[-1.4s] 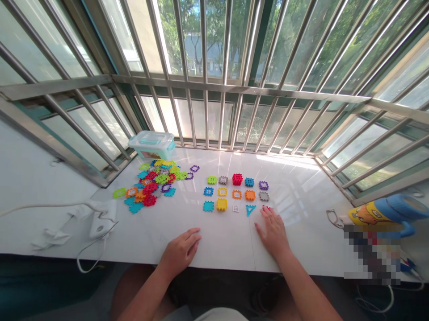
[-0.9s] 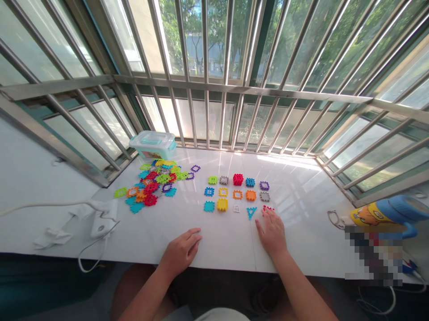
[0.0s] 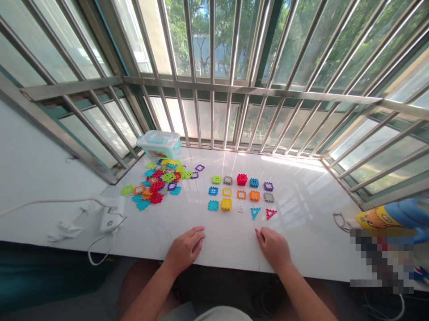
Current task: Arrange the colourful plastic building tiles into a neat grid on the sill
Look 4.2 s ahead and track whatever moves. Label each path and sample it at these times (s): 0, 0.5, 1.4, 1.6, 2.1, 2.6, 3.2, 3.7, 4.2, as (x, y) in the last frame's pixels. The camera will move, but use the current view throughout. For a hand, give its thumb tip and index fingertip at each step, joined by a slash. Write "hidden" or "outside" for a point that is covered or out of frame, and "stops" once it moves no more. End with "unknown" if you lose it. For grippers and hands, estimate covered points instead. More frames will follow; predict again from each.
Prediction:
purple square frame tile: (172, 186) (172, 186) (178, 188) (203, 225) (229, 242) (229, 242) (253, 218) (269, 182) (269, 184)
left hand: (199, 240)/(205, 237) (189, 219)/(191, 214) (178, 189)/(176, 191) (201, 229)/(201, 228) (203, 222)/(202, 228) (196, 197)/(196, 202) stops
right hand: (258, 231)/(263, 238) (259, 229)/(265, 239) (260, 228)/(264, 238) (260, 228)/(264, 238) (260, 228)/(264, 238) (247, 238)/(248, 237) (256, 224)/(251, 210) (271, 188)/(267, 176) (271, 188)/(266, 177)

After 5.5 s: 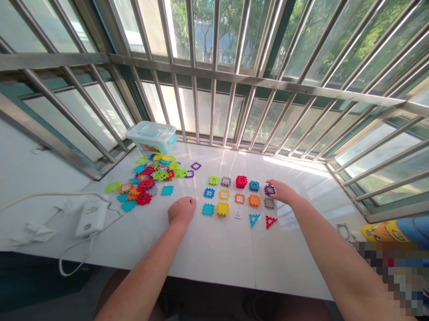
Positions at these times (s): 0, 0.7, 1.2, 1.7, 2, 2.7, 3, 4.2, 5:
red square tile: (143, 199) (143, 199) (143, 199) (143, 199) (146, 196) (189, 221) (215, 248) (215, 248) (245, 179)
left hand: (189, 200)/(190, 205) (190, 200)/(191, 204) (190, 200)/(190, 204) (180, 198)/(179, 202) (152, 197)/(143, 193) (183, 227)/(188, 224) (207, 252)/(216, 250) (189, 194)/(188, 200) (189, 194)/(189, 200)
right hand: (272, 195)/(266, 183) (247, 229)/(246, 228) (237, 241)/(240, 246) (238, 240)/(241, 246) (239, 240)/(241, 246) (239, 240)/(241, 246) (239, 240)/(242, 245) (216, 258)/(212, 246) (246, 184)/(243, 172)

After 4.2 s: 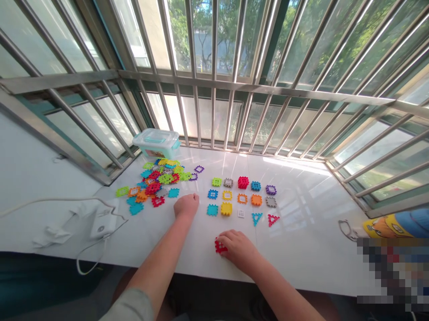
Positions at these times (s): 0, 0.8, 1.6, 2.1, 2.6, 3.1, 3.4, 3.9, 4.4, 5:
red square tile: (221, 246) (246, 179) (244, 178) (244, 179) (243, 180) (241, 181) stops
right hand: (222, 255)/(217, 243) (248, 184)/(244, 172) (246, 183)/(241, 172) (246, 183)/(241, 173) (244, 186)/(237, 174) (242, 189)/(236, 176) (242, 189)/(237, 178) (242, 188)/(237, 183) (242, 188)/(238, 184) (240, 190)/(236, 181)

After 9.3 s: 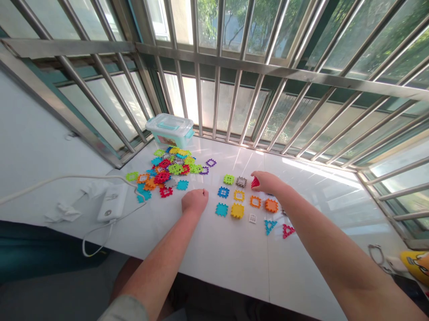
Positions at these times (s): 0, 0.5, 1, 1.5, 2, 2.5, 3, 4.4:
right hand: (254, 189)/(251, 176) (254, 187)/(250, 175) (253, 188)/(250, 176) (255, 188)/(254, 177) (254, 186)/(255, 178) (256, 188)/(255, 175) (262, 189)/(258, 174) (267, 199)/(265, 199)

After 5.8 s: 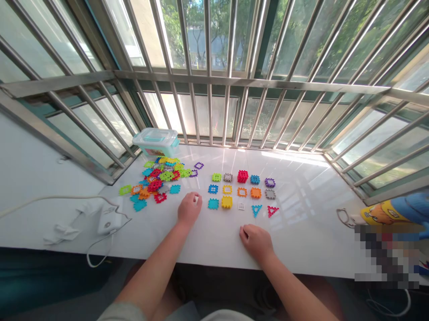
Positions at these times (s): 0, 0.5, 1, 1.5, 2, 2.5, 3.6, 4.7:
teal solid square tile: (175, 189) (175, 189) (180, 193) (190, 210) (207, 200) stops
left hand: (200, 198)/(201, 197) (207, 209)/(210, 201) (180, 203)/(183, 198) (190, 214)/(191, 209) (207, 205)/(210, 198) (210, 205)/(213, 197) stops

